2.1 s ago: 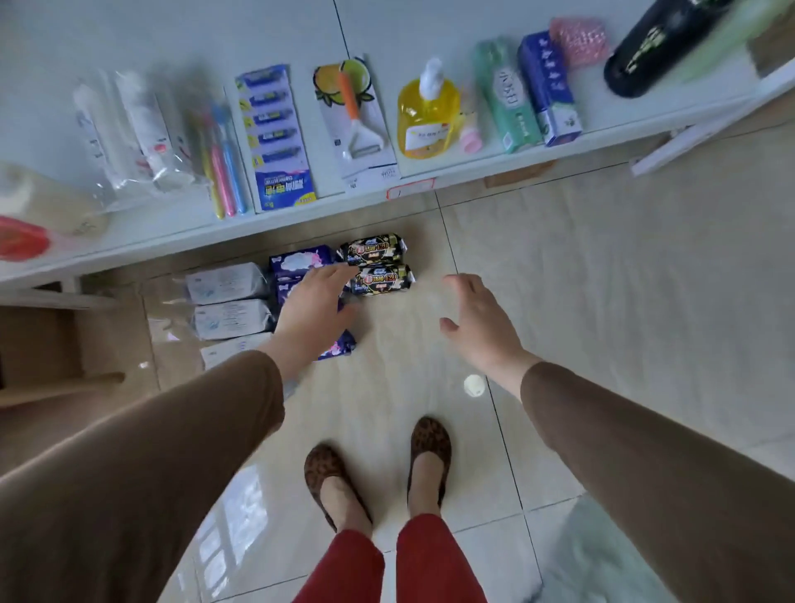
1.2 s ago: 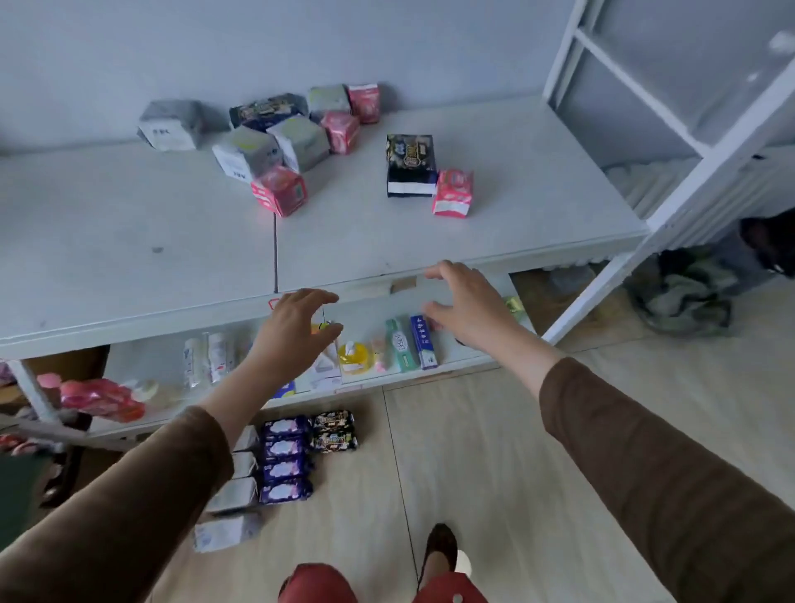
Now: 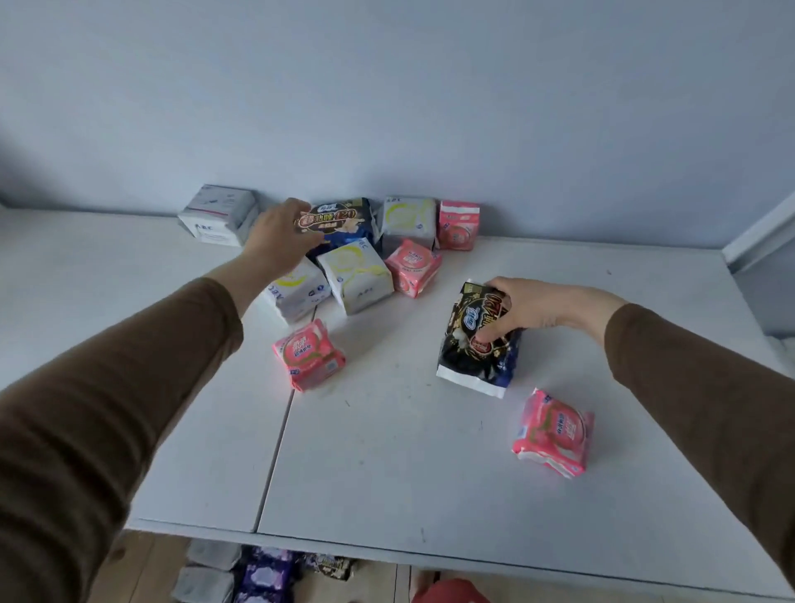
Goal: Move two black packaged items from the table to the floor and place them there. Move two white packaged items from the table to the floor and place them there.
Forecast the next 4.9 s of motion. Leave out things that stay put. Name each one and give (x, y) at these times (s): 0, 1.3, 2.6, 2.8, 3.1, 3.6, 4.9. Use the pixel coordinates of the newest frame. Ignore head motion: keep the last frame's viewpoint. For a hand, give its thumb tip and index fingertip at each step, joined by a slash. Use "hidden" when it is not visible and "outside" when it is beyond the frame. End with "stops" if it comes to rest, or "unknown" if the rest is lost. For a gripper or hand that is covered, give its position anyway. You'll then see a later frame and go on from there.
black sanitary pad pack: (481, 338) (367, 588) outside outside outside outside outside
black sanitary pad pack: (337, 224) (232, 408) outside (328, 600) (329, 591) stops
left hand: (319, 235)/(306, 211) (173, 477)/(179, 415) outside outside/(317, 583) (308, 600)/(320, 571) outside/(297, 583) outside
right hand: (475, 341)/(481, 296) (396, 568)/(400, 532) outside outside outside outside outside

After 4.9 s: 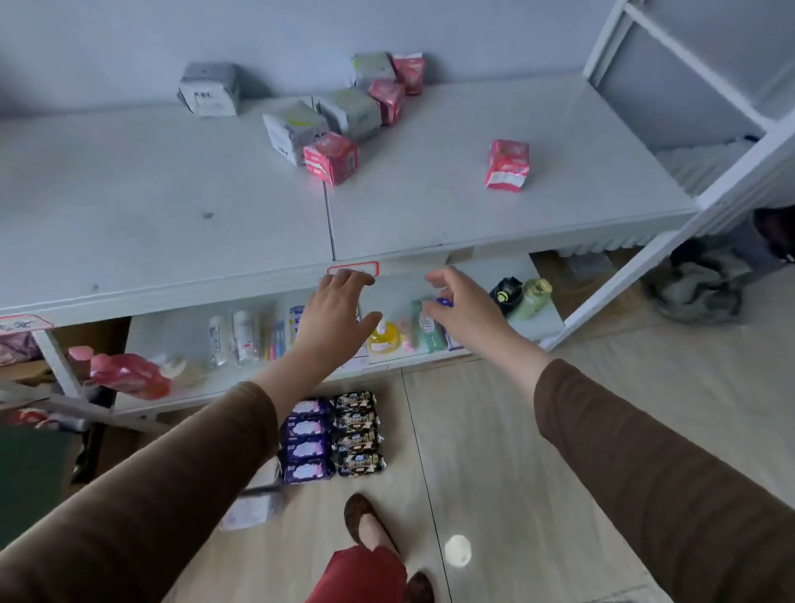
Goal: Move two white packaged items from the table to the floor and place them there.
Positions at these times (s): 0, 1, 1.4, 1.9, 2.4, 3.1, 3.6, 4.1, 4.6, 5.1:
white ABC pack: (294, 132) (294, 132) (303, 132) (260, 117) (307, 286) (397, 434) (401, 400) (396, 395) stops
white ABC pack: (348, 112) (348, 112) (345, 109) (361, 84) (400, 253) (441, 445) (417, 429) (400, 419) stops
left hand: (377, 311)/(370, 283) (303, 124)/(280, 94) (315, 142)/(296, 128) (269, 124)/(232, 102) (311, 291)/(279, 265) (399, 442)/(389, 417) (396, 408)/(393, 390) (389, 406)/(389, 382) (375, 418)/(377, 400) (400, 437)/(399, 415)
right hand: (425, 302)/(427, 278) (358, 105)/(386, 122) (338, 118)/(367, 116) (356, 101)/(386, 89) (401, 270)/(424, 244) (445, 461)/(453, 437) (423, 442)/(424, 420) (415, 427)/(406, 408) (413, 428)/(404, 406) (451, 440)/(448, 419)

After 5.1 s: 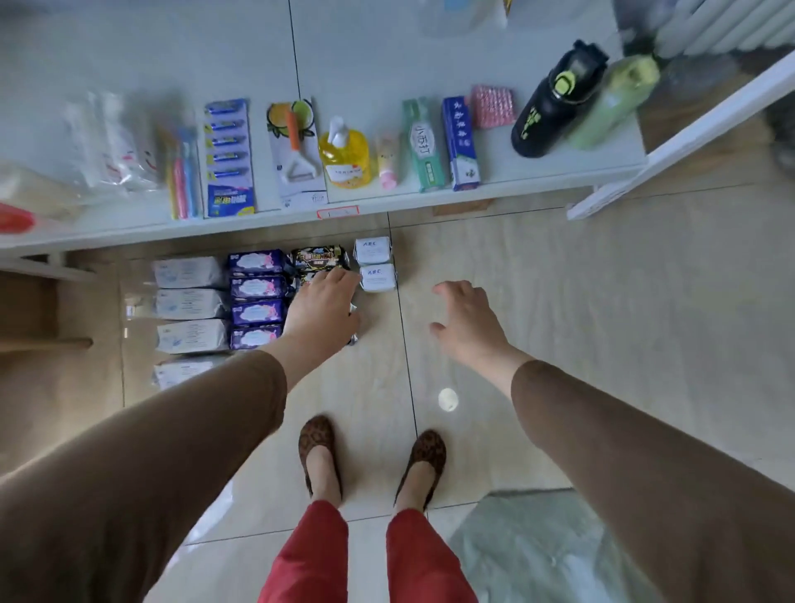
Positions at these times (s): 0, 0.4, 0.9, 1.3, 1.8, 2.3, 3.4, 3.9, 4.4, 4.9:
white ABC pack: outside outside outside outside outside outside outside hidden hidden (346, 266)
white ABC pack: outside outside outside outside outside outside hidden hidden hidden (507, 301)
left hand: (354, 312)/(357, 279) (431, 147)/(411, 30) unknown
right hand: (436, 322)/(436, 291) (574, 148)/(574, 67) unknown

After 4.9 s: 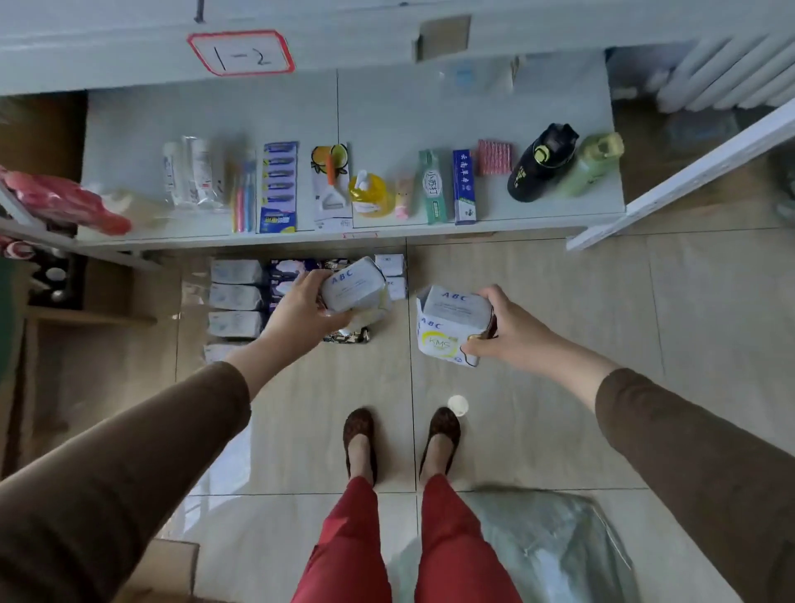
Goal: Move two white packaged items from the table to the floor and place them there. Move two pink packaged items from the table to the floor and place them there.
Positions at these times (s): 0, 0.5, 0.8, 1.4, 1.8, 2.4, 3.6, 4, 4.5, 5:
white ABC pack: (354, 291) (392, 328) (393, 316) stops
white ABC pack: (453, 324) (412, 365) (404, 351) (391, 339) stops
small pink pack: outside outside outside outside outside outside outside outside outside (410, 263)
small pink pack: hidden hidden hidden hidden hidden hidden outside outside outside (533, 284)
left hand: (351, 316)/(335, 278) (378, 341)/(382, 314) (381, 326)/(384, 303) (375, 319)/(380, 298) (366, 323)/(372, 309) (378, 330)/(380, 308) outside outside outside (412, 276)/(395, 254)
right hand: (464, 348)/(472, 306) (415, 383)/(422, 357) (413, 366)/(415, 344) (407, 350)/(400, 331) (404, 351)/(401, 325) (443, 336)/(451, 307) outside outside outside (516, 318)/(524, 264)

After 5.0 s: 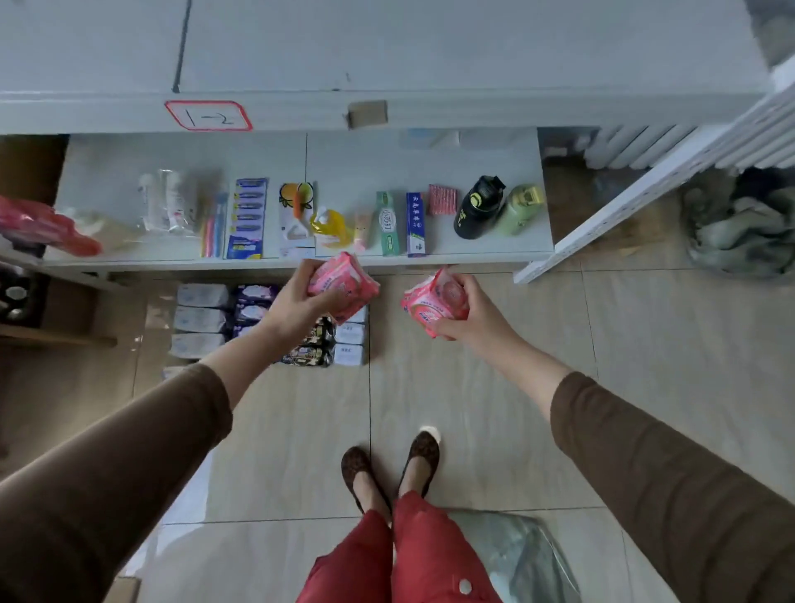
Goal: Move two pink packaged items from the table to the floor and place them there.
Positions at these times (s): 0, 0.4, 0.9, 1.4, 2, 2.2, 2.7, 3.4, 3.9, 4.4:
small pink pack: (344, 285) (372, 325) (387, 300) (382, 298) stops
small pink pack: (436, 302) (422, 346) (394, 341) (390, 325) (383, 314) stops
left hand: (344, 294)/(333, 277) (374, 333)/(363, 319) (383, 308)/(380, 290) (381, 303)/(378, 287) (363, 297)/(366, 287) (359, 303)/(363, 293) (353, 327)/(355, 315) (393, 302)/(387, 278) (343, 75)/(332, 41) outside
right hand: (434, 332)/(441, 288) (419, 364)/(433, 343) (393, 352)/(402, 337) (390, 335)/(396, 322) (387, 323)/(390, 308) (384, 320)/(385, 302) (398, 341)/(399, 326) (439, 306)/(442, 280) (415, 68)/(420, 18) outside

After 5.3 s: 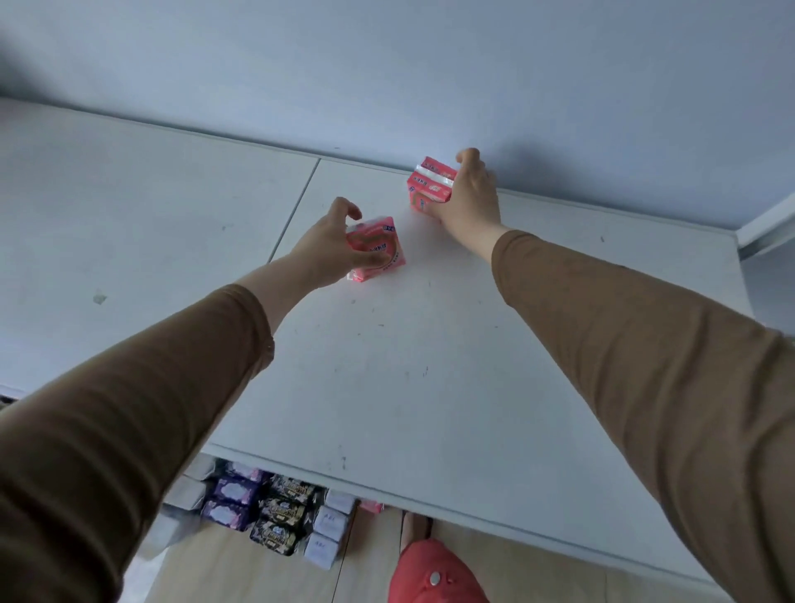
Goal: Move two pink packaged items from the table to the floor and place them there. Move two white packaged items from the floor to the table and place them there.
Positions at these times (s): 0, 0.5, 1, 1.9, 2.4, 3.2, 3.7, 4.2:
small pink pack: (374, 247) (280, 467) outside (363, 553) (367, 528) stops
small pink pack: (432, 185) (423, 462) outside outside (370, 567) (355, 551) stops
left hand: (388, 259)/(360, 223) (296, 497)/(277, 419) outside (361, 564)/(362, 535) (360, 534)/(365, 507) (316, 557)/(324, 540) outside/(239, 587) (114, 585)/(125, 560)
right hand: (417, 200)/(454, 171) (405, 472)/(461, 432) outside outside (370, 581)/(379, 564) (349, 588)/(360, 558) outside/(291, 598) (175, 589)/(188, 563)

